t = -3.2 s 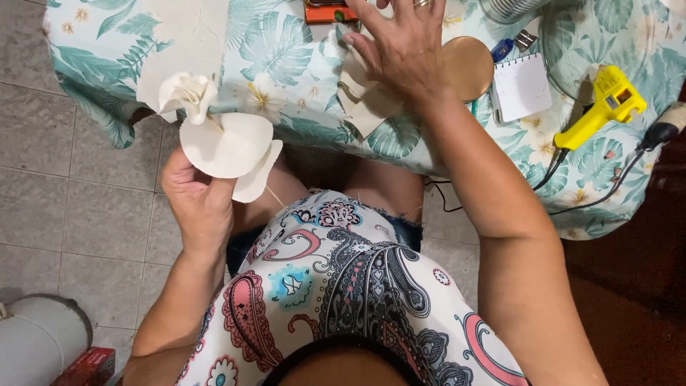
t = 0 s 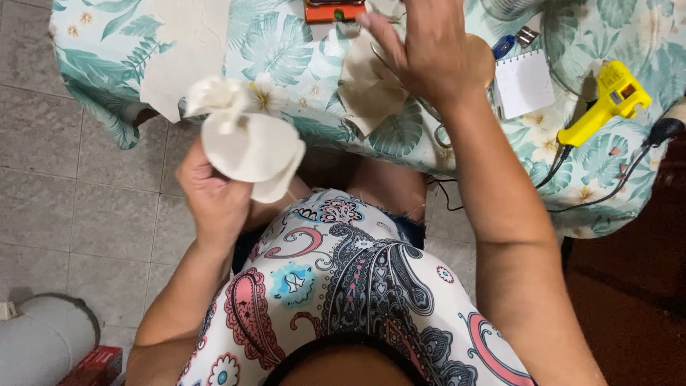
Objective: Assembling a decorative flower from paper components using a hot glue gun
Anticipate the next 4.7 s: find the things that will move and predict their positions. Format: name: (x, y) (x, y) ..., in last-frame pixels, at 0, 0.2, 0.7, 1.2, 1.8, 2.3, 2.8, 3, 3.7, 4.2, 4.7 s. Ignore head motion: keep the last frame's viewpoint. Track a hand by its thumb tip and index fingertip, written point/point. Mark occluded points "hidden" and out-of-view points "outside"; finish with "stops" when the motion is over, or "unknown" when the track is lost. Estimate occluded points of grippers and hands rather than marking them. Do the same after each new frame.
cream paper flower on a wooden stick: (241, 134) (289, 131) (283, 134) (323, 141) (322, 140) (315, 140) (297, 123) (288, 125) (244, 108) (248, 110) (255, 111)
yellow hot glue gun: (609, 100) (609, 100) (609, 100) (633, 133) (572, 158) (548, 140) (468, 130) (491, 133) (329, 167) (305, 176) (303, 181)
left hand: (256, 162)/(239, 131) (295, 151)/(288, 121) (291, 155)/(284, 133) (315, 164)/(315, 125) (314, 159)/(316, 127) (306, 161)/(305, 127) (308, 153)/(295, 127) (301, 150)/(287, 123) (243, 116)/(237, 111) (242, 112)/(234, 118) (247, 115)/(236, 124)

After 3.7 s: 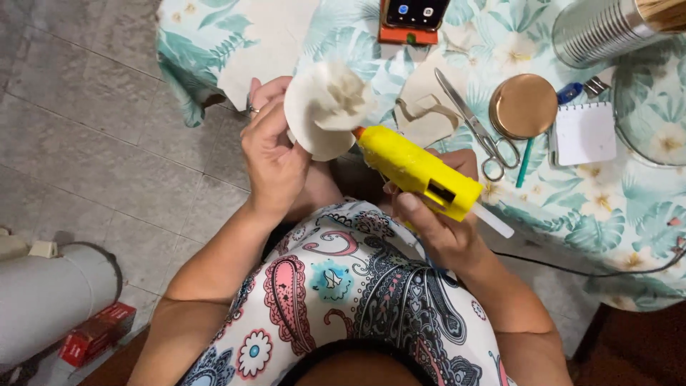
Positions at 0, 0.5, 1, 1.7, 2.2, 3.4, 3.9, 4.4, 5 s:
cream paper flower on a wooden stick: (330, 107) (335, 110) (342, 112) (343, 110) (337, 111) (345, 112) (337, 110) (323, 115) (323, 118)
yellow hot glue gun: (418, 172) (393, 176) (389, 180) (398, 178) (404, 176) (409, 174) (432, 191) (670, 207) (682, 189)
left hand: (328, 114)/(323, 109) (330, 111)/(321, 115) (335, 114)/(321, 121) (333, 118)/(328, 115) (328, 128)/(338, 101) (335, 133)/(339, 93) (342, 125)/(336, 104) (317, 143)/(313, 112) (320, 146)/(316, 117)
right hand: (409, 196)/(408, 172) (382, 195)/(405, 162) (371, 193)/(394, 157) (381, 191)/(404, 161) (385, 195)/(413, 168) (385, 189)/(414, 172) (408, 204)/(419, 175) (621, 202)/(654, 220) (669, 176)/(667, 180)

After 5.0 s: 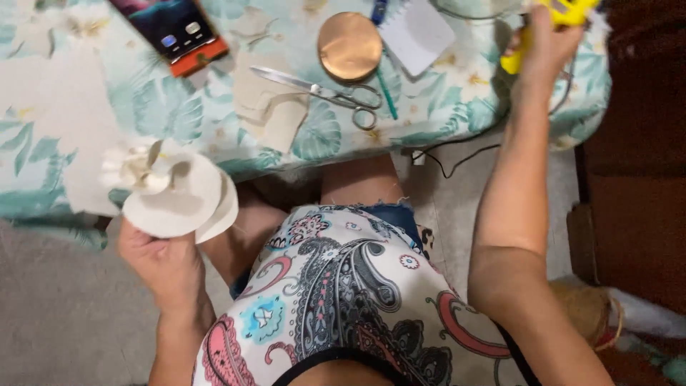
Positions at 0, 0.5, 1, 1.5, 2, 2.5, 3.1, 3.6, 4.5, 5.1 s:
cream paper flower on a wooden stick: (169, 187) (173, 193) (168, 186) (169, 189) (170, 188) (176, 186) (192, 153) (226, 160) (248, 158) (245, 161)
yellow hot glue gun: (552, 16) outside outside outside outside outside (461, 24) stops
left hand: (187, 210)/(162, 191) (191, 220)/(170, 195) (186, 217)/(167, 193) (186, 218)/(167, 194) (189, 218)/(167, 194) (193, 217)/(170, 189) (214, 189)/(183, 161) (242, 192)/(227, 170) (261, 190)/(261, 190) (252, 190)/(247, 186)
right hand: (540, 8)/(544, 11) outside outside outside outside outside (360, 124)/(375, 123) (266, 163)/(262, 165) (272, 171)/(265, 169) (274, 159)/(265, 126)

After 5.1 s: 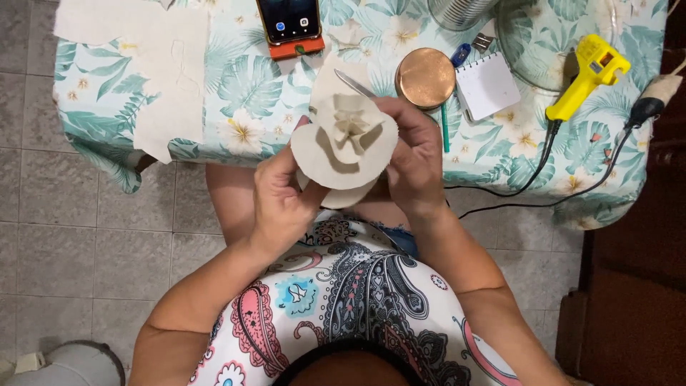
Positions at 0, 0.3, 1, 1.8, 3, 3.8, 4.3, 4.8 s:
cream paper flower on a wooden stick: (344, 139) (340, 137) (322, 129) (331, 142) (306, 135) (315, 140) (317, 155) (319, 153)
left hand: (335, 167)/(335, 162) (335, 158)/(331, 154) (316, 143)/(308, 128) (320, 161)/(318, 148) (307, 153)/(293, 145) (306, 155)/(299, 157) (313, 158)/(306, 165) (308, 153)/(309, 159)
right hand: (379, 142)/(368, 116) (344, 148)/(348, 135) (329, 141)/(335, 135) (339, 162)/(344, 159) (334, 161)/(331, 155) (331, 160)/(342, 156) (326, 175)/(348, 174) (330, 181)/(349, 167)

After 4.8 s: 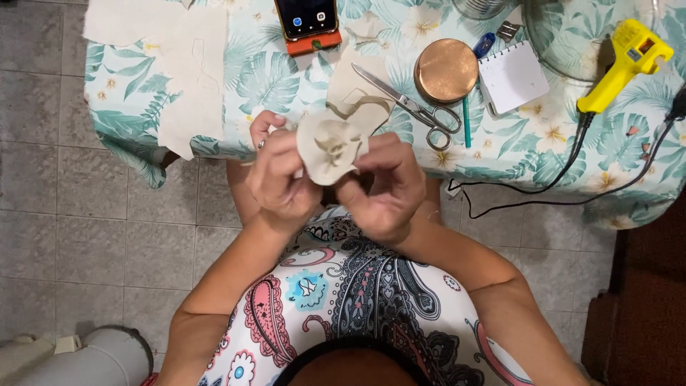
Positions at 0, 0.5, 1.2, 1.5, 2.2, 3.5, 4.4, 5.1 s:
cream paper flower on a wooden stick: (331, 147) (320, 154) (328, 176) (335, 177) (335, 159) (331, 173) (333, 163) (339, 148)
left hand: (321, 147)/(322, 153) (315, 163)/(319, 144) (320, 174)/(326, 152) (323, 181)/(328, 161) (327, 171)/(318, 162) (321, 182)/(321, 168) (338, 165)/(320, 137) (331, 157)/(327, 153)
right hand: (342, 175)/(362, 161) (341, 165)/(351, 151) (354, 182)/(352, 181) (347, 183)/(355, 186) (347, 182)/(357, 178) (354, 195)/(355, 185) (350, 180)/(375, 153) (352, 163)/(358, 165)

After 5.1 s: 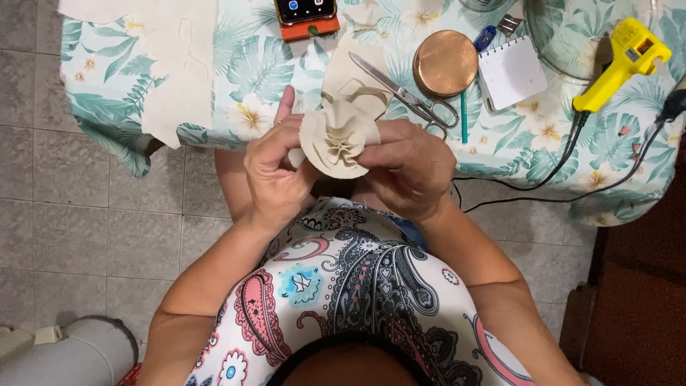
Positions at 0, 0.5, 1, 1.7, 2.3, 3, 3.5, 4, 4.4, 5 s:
cream paper flower on a wooden stick: (339, 139) (345, 145) (317, 130) (377, 97) (304, 86) (305, 100) (335, 104) (369, 121) (369, 118) (366, 116)
yellow hot glue gun: (625, 60) (625, 60) (625, 60) (625, 60) (625, 60) (582, 95) (556, 147) (390, 183) (384, 177) (390, 177)
left hand: (329, 149)/(325, 144) (337, 145)/(334, 148) (312, 134)/(291, 123) (307, 137)/(306, 117) (305, 152)/(301, 133) (301, 160)/(299, 135) (312, 156)/(310, 138) (327, 148)/(319, 149) stops
right hand: (353, 156)/(359, 158) (351, 156)/(355, 162) (367, 147)/(387, 118) (360, 126)/(368, 100) (471, 120)/(499, 93) (578, 88)/(589, 86) (528, 169)/(513, 147) (376, 203)/(375, 185) (369, 195)/(370, 168) (376, 193)/(375, 180)

